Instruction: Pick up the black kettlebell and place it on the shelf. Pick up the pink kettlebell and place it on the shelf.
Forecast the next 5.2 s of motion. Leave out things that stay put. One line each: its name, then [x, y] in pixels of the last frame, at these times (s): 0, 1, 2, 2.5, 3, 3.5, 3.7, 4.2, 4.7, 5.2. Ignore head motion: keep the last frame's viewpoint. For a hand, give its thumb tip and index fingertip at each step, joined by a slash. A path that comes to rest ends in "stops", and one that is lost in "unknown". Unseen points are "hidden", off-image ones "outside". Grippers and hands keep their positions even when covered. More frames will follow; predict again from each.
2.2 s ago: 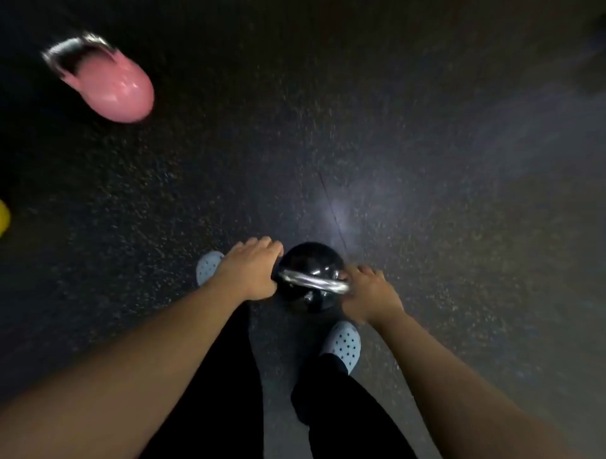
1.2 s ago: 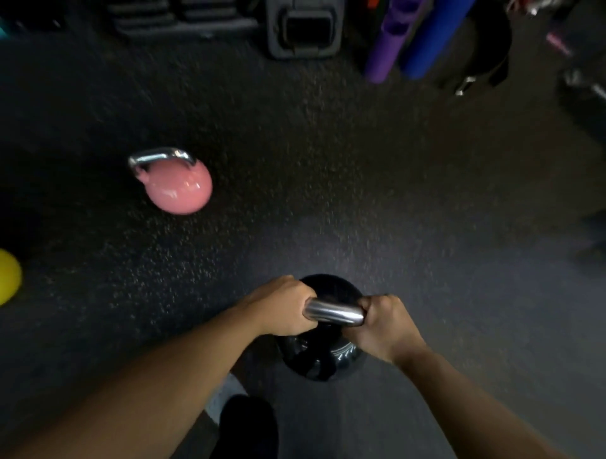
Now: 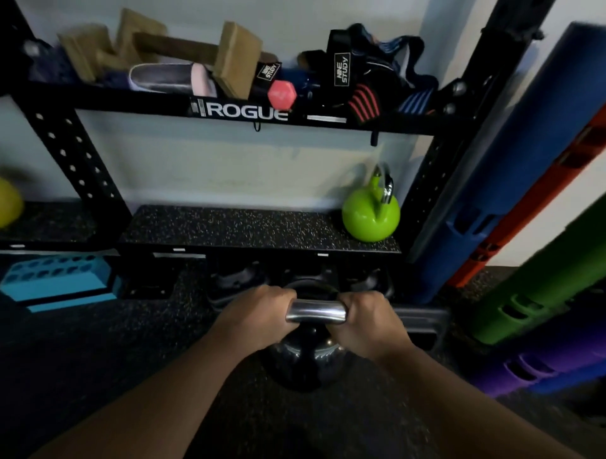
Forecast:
black kettlebell: [309, 339] [300, 208] stops
pink kettlebell: outside outside outside outside outside outside outside [206, 364] [159, 243] [162, 200]
left hand: [296, 317]/[286, 317] [290, 183]/[291, 179] [261, 210]/[259, 182] [181, 412]/[196, 377] outside outside outside [182, 358]/[171, 364] [145, 229]/[131, 227] [151, 190]/[150, 187]
right hand: [331, 317]/[338, 318] [314, 186]/[316, 184] [290, 192]/[287, 178] [229, 376]/[221, 361] outside outside outside [218, 353]/[226, 353] [172, 228]/[176, 230] [177, 192]/[178, 188]

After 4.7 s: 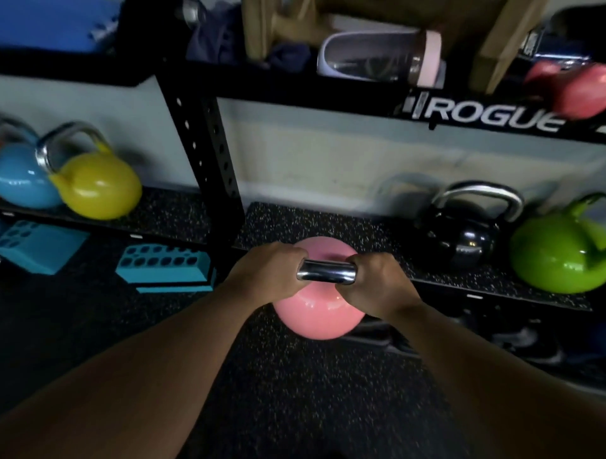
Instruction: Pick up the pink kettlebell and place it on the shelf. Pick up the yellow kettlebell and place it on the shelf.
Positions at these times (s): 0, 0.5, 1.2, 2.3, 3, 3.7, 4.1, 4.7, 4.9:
pink kettlebell: [319, 289] [307, 217] stops
yellow kettlebell: outside outside outside outside outside outside outside [131, 300] [150, 244]
left hand: [308, 272]/[297, 272] [295, 204]/[293, 199] [298, 181]/[296, 177] [95, 324]/[102, 296] outside outside outside [60, 289]/[56, 287] [88, 222]/[82, 219]
right hand: [344, 275]/[347, 278] [324, 208]/[324, 203] [328, 183]/[327, 179] [141, 285]/[131, 270] outside outside outside [88, 281]/[94, 273] [112, 219]/[121, 217]

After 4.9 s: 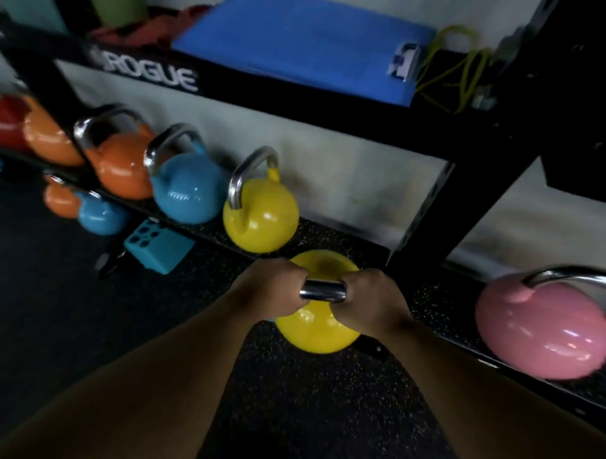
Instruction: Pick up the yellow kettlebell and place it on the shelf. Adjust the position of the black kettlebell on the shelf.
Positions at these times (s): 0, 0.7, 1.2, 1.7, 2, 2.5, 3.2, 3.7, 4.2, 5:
yellow kettlebell: [319, 302] [333, 243] stops
left hand: [305, 297]/[295, 290] [328, 205]/[327, 198] [335, 201]/[334, 188] [355, 233]/[370, 213] [452, 306]/[469, 296] outside outside outside outside outside
right hand: [339, 302]/[345, 299] [356, 213]/[353, 210] [361, 204]/[357, 195] [392, 246]/[395, 223] [558, 347]/[544, 323] outside outside outside outside outside

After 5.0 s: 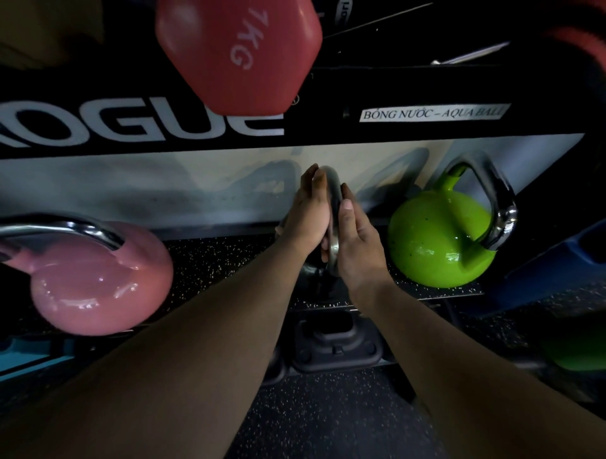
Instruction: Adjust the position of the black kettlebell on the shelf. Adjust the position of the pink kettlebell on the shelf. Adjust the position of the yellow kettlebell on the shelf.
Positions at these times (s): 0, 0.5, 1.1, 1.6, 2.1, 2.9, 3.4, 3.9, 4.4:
black kettlebell: [322, 260] [321, 262] [313, 247] stops
left hand: [321, 167]/[321, 162] [319, 170]/[315, 164] [219, 201]/[211, 183] outside [16, 194]/[57, 194] [15, 187]/[56, 179] [16, 189]/[58, 180] outside/[33, 200] outside
right hand: [346, 202]/[339, 184] [344, 205]/[340, 184] [260, 210]/[265, 180] [10, 221]/[61, 212] [22, 218]/[36, 221] [14, 218]/[35, 203] [19, 218]/[37, 204] [12, 225]/[32, 215] outside

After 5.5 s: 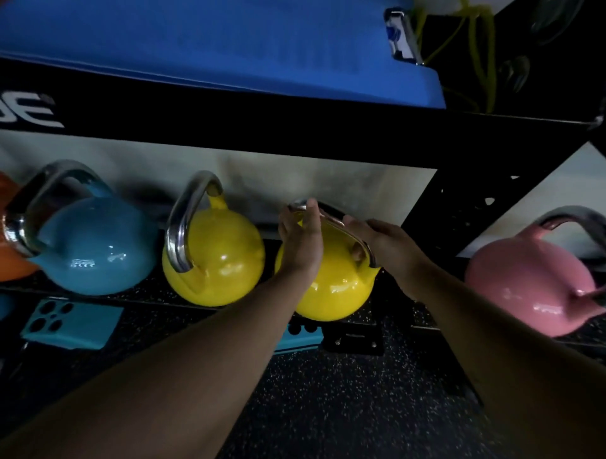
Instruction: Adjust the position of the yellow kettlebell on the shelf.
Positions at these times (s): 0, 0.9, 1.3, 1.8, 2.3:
yellow kettlebell: [328, 273] [318, 272] stops
left hand: [314, 202]/[288, 199] [321, 185]/[320, 178] [321, 185]/[323, 179] [319, 187]/[323, 185] [320, 187]/[323, 184]
right hand: [349, 215]/[348, 232] [343, 218]/[333, 206] [336, 216]/[326, 211] stops

